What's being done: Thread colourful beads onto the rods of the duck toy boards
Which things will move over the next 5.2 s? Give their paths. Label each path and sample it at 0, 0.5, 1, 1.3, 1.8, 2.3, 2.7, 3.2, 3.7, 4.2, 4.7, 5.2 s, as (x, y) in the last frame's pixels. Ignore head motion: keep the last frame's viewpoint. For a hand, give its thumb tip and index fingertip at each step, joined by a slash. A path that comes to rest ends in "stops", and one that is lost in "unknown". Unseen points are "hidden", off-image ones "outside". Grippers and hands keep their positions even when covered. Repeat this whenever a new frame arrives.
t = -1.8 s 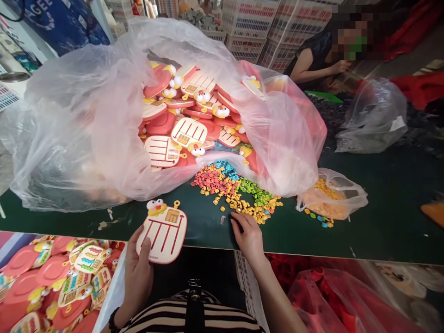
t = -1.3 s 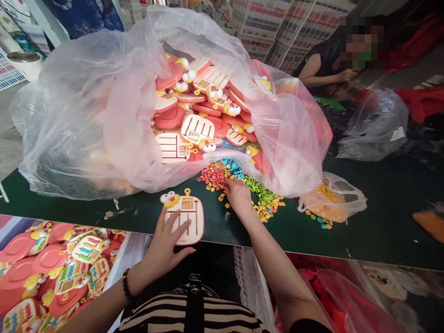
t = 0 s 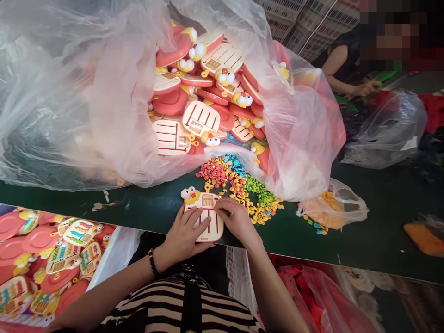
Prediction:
red bead: hidden hidden (215, 198) (208, 202) (197, 209) hidden hidden hidden hidden hidden (187, 230) hidden
left hand: (211, 241)/(210, 219) (210, 243)/(207, 213) (209, 244)/(205, 212) (208, 243)/(207, 218) (206, 242)/(202, 225) (208, 248)/(208, 212) (210, 240)/(205, 213) (209, 238)/(201, 206) (210, 237)/(195, 207) (200, 235)/(196, 213) (202, 242)/(192, 205) (206, 240)/(199, 206)
right hand: (217, 205)/(212, 210) (218, 185)/(213, 183) (223, 187)/(220, 186) (217, 206)/(213, 199) (218, 203)/(209, 194) (225, 180)/(223, 181) (218, 195)/(215, 192) (213, 206)/(209, 190) (203, 213)/(206, 194) (192, 228)/(194, 204) (222, 179)/(221, 179) (217, 201)/(209, 198)

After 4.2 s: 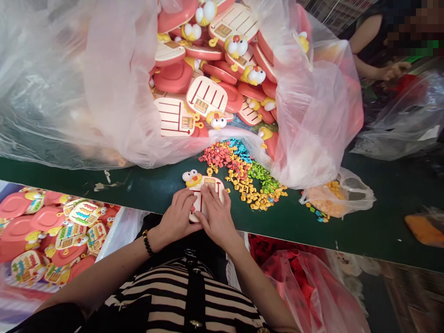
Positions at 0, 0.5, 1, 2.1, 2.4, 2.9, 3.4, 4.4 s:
left hand: (203, 218)/(200, 197) (206, 224)/(196, 188) (209, 223)/(204, 190) (210, 223)/(208, 195) (211, 225)/(207, 191) (207, 218)/(204, 189) (210, 222)/(206, 188) (207, 222)/(209, 194)
right hand: (196, 211)/(198, 187) (227, 164)/(225, 164) (221, 186)/(214, 182) (228, 184)/(223, 178) (218, 188)/(217, 177) (202, 204)/(199, 188) (229, 173)/(224, 173) (234, 177)/(229, 172)

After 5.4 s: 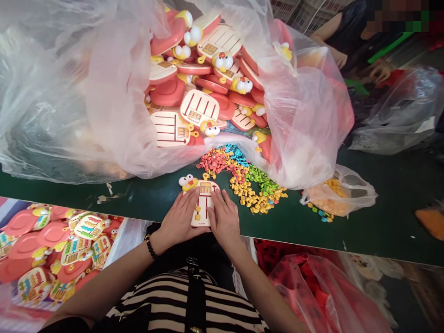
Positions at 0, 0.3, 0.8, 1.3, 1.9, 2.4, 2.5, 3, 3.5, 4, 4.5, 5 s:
blue bead: hidden hidden hidden hidden hidden hidden hidden hidden hidden (243, 161) (223, 178) (213, 180)
left hand: (209, 227)/(200, 189) (208, 225)/(201, 190) (208, 230)/(204, 192) (208, 229)/(206, 196) (209, 229)/(206, 193) (208, 227)/(203, 193) (209, 226)/(201, 191) (209, 226)/(207, 200) stops
right hand: (209, 208)/(209, 193) (205, 210)/(196, 198) (215, 175)/(214, 177) (216, 186)/(210, 183) (215, 188)/(210, 187) (206, 194)/(199, 194) (203, 197)/(196, 191) (236, 156)/(227, 150) (244, 157)/(240, 147) (241, 162)/(242, 161) (224, 177)/(221, 172) (217, 184)/(210, 178)

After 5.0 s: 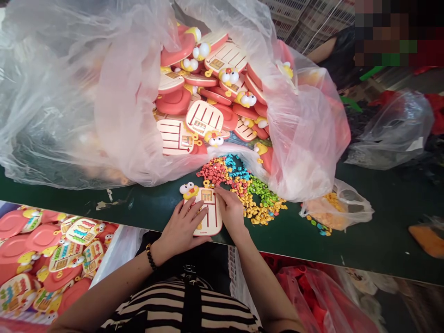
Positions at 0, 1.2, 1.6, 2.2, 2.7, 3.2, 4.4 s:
blue bead: (214, 191) (213, 204) (211, 202) (216, 205) (213, 212) (209, 219) hidden
left hand: (210, 237)/(208, 210) (211, 237)/(210, 206) (214, 238)/(216, 205) (214, 234)/(213, 214) (213, 233)/(212, 217) (213, 233)/(212, 208) (214, 234)/(215, 214)
right hand: (218, 194)/(212, 188) (222, 196)/(216, 191) (218, 195)/(211, 190) (239, 176)/(235, 174) (220, 202)/(213, 199) (220, 193)/(215, 188) (218, 195)/(211, 190)

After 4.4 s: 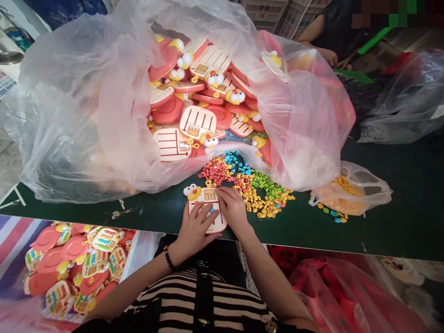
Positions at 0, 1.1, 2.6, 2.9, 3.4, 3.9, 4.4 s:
green bead: hidden hidden hidden hidden (215, 183) (217, 183) (218, 200)
left hand: (219, 231)/(219, 212) (221, 227)/(220, 207) (216, 221)/(213, 199) (216, 222)/(217, 204) stops
right hand: (219, 193)/(212, 190) (232, 169)/(231, 170) (227, 202)/(215, 201) (256, 185)/(249, 182) (217, 187)/(212, 182) (217, 188)/(212, 183) (252, 182)/(248, 181)

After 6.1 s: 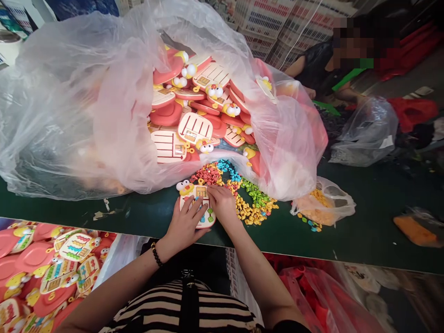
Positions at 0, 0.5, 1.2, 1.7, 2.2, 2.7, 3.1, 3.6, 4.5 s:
green bead: hidden hidden hidden hidden hidden (278, 209) (277, 214) (213, 192) (209, 190)
right hand: (209, 191)/(204, 190) (249, 187)/(245, 187) (244, 190)/(239, 189) (211, 189)/(206, 187) (248, 214)/(243, 209) (281, 209)/(278, 207) (279, 211)/(273, 210) (214, 191)/(210, 190) (211, 189)/(204, 187)

